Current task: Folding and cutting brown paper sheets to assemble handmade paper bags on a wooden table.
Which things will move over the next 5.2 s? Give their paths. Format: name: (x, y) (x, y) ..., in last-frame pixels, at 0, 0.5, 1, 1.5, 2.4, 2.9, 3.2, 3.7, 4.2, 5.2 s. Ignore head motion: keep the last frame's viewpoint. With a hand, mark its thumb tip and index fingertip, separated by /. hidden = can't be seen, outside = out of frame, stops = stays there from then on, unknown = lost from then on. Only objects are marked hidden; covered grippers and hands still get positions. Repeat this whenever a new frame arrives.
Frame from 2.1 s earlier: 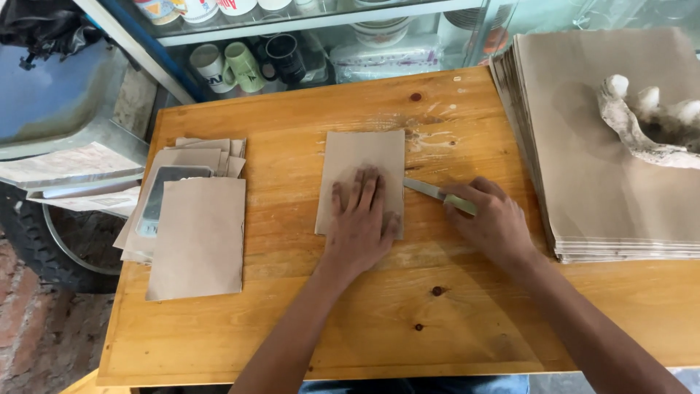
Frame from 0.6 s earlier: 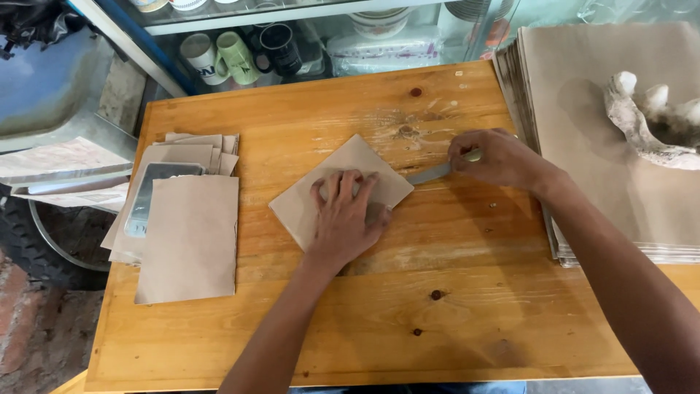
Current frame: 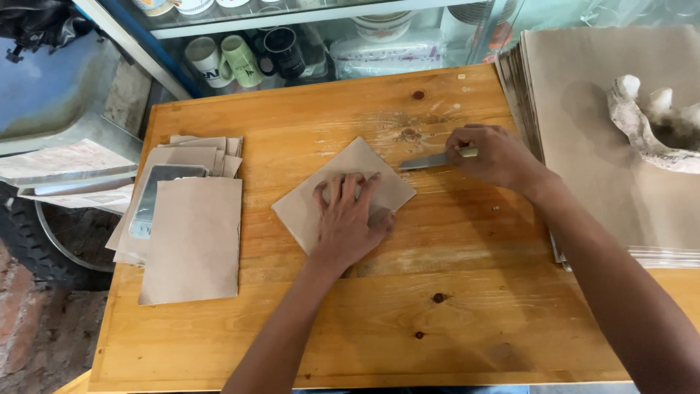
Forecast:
knife with pale green handle: (448, 158) (444, 160) (432, 178) (431, 187) (432, 194) (433, 198) (428, 200) (425, 204) (425, 211) (412, 223)
left hand: (389, 217)/(378, 182) (389, 215)/(378, 183) (387, 206)/(389, 187) (388, 200)/(391, 195) (382, 198)/(375, 221) (382, 189)/(377, 191) (396, 176)/(397, 150) stops
right hand: (446, 156)/(452, 157) (439, 160)/(449, 160) (428, 184)/(431, 177) (427, 194)/(433, 185) (430, 196)/(427, 189) (429, 202)/(432, 190) (426, 208)/(431, 196) (424, 212)/(428, 197) (425, 221)/(430, 210) (410, 228)/(418, 225)

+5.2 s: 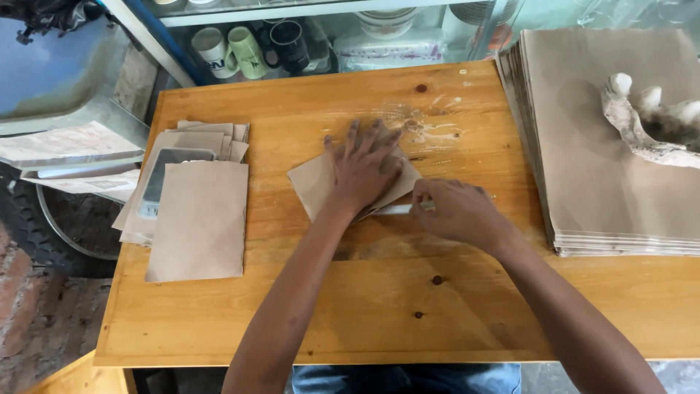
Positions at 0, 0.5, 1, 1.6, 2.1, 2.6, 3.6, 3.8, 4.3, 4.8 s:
knife with pale green handle: (412, 208) (457, 154) (445, 164) (420, 141) (394, 146) (401, 96) (337, 142) (381, 181) (430, 202) (422, 201)
small folded brown paper: (354, 181) (358, 182) (353, 170) (350, 167) (355, 186) (334, 142) (206, 228) stops
left hand: (400, 161)/(399, 137) (364, 149)/(367, 128) (349, 170)/(339, 161) (331, 163)/(317, 142) (329, 189)/(301, 165) (287, 151)/(271, 130) (134, 232)/(124, 215) (151, 200)/(146, 179) (403, 162)/(415, 153) (490, 234)/(481, 237)
right hand: (411, 212)/(418, 210) (439, 174)/(444, 171) (441, 176)/(447, 177) (399, 157)/(408, 157) (377, 174)/(401, 151) (367, 106)/(382, 108) (317, 154)/(323, 158) (381, 192)/(369, 183) (425, 210)/(424, 193) (526, 147)/(536, 138)

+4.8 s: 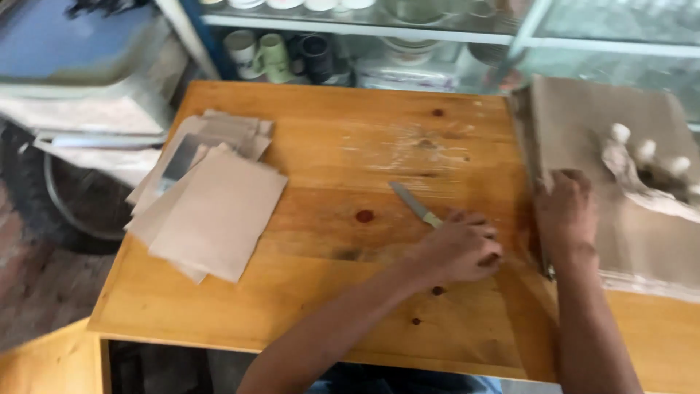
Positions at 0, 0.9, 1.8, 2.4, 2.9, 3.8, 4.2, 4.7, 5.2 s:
knife with pale green handle: (427, 216) (427, 216) (427, 216) (427, 216) (427, 216) (427, 216) (427, 216) (427, 216) (494, 231)
large brown paper sheet: (618, 192) (618, 192) (653, 202) (657, 203) (650, 198) (422, 178) (386, 195) (373, 186) (384, 175)
white jaw-shaped paperweight: (651, 177) (651, 177) (651, 177) (651, 177) (672, 176) (671, 169) (663, 174) stops
left hand: (499, 259)/(489, 262) (517, 246)/(517, 247) (587, 212)/(567, 229) (587, 212)/(571, 226) (585, 196)/(580, 207) (354, 141)/(352, 160) (314, 208)/(329, 203) (303, 236)/(323, 213) (289, 206)/(307, 201)
right hand: (539, 184)/(549, 177) (563, 184)/(562, 197) (582, 177)/(586, 189) (583, 175)/(586, 174) (635, 188)/(649, 169) (640, 182)/(664, 159) (450, 334)/(447, 253) (493, 249)/(490, 252) (507, 257)/(510, 240)

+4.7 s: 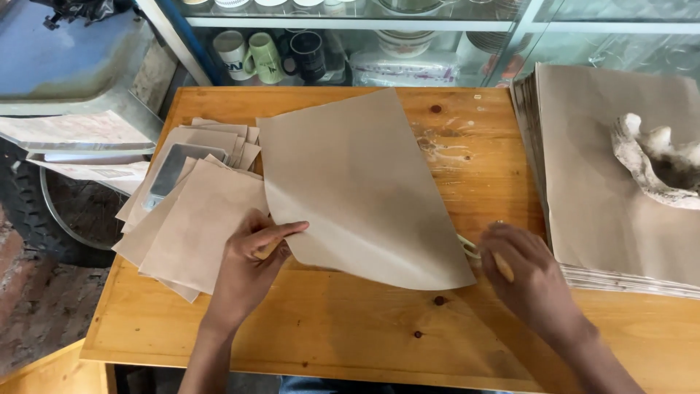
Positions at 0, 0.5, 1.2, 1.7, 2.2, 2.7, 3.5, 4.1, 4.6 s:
knife with pale green handle: (467, 247) (486, 230) (515, 236) stops
large brown paper sheet: (355, 192) (364, 182) (392, 243) (395, 256) (391, 245) (406, 238) (427, 219) (405, 175) (401, 200)
left hand: (285, 247)/(304, 222) (264, 220)/(285, 212) (294, 278)/(288, 289) (318, 230)/(308, 234) (320, 209)/(305, 188) (308, 202)/(318, 193) (355, 191)/(329, 157) (311, 118)/(315, 117) (311, 135)/(295, 166)
right hand: (485, 251)/(482, 255) (501, 256)/(504, 238) (515, 288)/(509, 275) (462, 242)/(483, 244) (466, 223)/(464, 198) (462, 183)/(474, 173) (520, 163)/(528, 161) (536, 138)/(503, 128) (504, 170)/(514, 182)

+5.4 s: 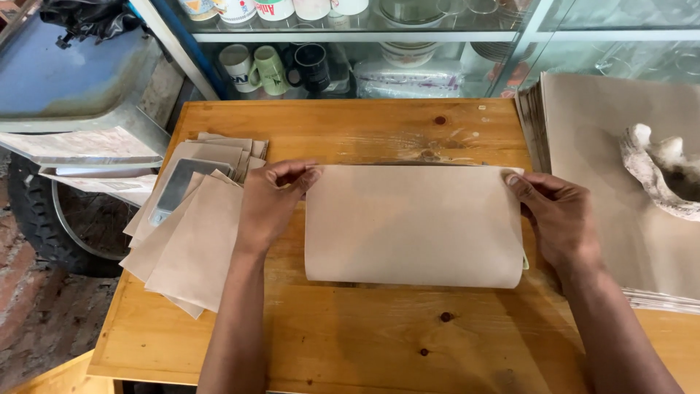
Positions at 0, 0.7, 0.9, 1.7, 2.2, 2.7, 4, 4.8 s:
large brown paper sheet: (413, 225) (419, 211) (414, 207) (417, 199) (416, 204) (412, 203) (424, 221) (425, 209)
left hand: (317, 172)/(319, 161) (292, 190)/(288, 175) (292, 185)/(291, 163) (304, 173)/(299, 152) (307, 166)/(303, 148) (297, 164)/(293, 154) (304, 175)/(307, 158) (304, 180)/(304, 164)
right hand: (510, 179)/(505, 175) (558, 185)/(572, 168) (549, 182)/(559, 171) (550, 180)/(557, 161) (549, 185)/(552, 164) (550, 182)/(551, 170) (559, 181)/(564, 171) (564, 180)/(562, 173)

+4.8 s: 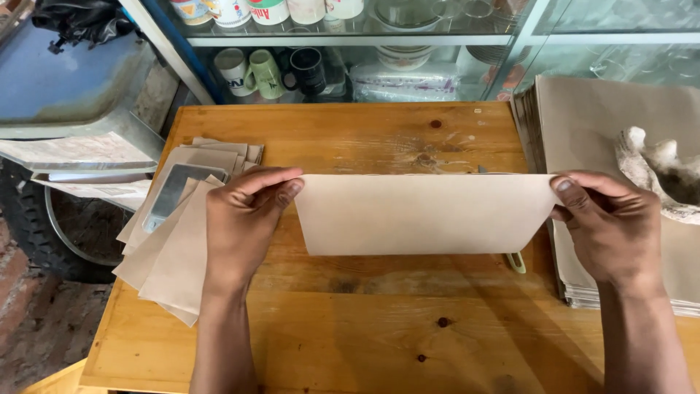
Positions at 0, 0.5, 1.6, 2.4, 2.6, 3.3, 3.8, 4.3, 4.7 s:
large brown paper sheet: (421, 214) (424, 214) (415, 223) (408, 230) (408, 222) (408, 236) (414, 226) (410, 233) (401, 230)
left hand: (299, 186)/(300, 169) (302, 188)/(306, 174) (292, 188)/(293, 173) (291, 181)/(286, 162) (291, 181)/(287, 163) (292, 182)/(289, 162) (296, 184)/(301, 174) (301, 182)/(304, 174) (306, 180)/(311, 169)
right hand: (560, 184)/(558, 177) (567, 183)/(565, 177) (552, 185)/(552, 176) (531, 187)/(531, 176) (531, 185)/(530, 175) (533, 186)/(530, 180) (537, 181)/(534, 176) (522, 182)/(515, 180) (486, 178)/(489, 175)

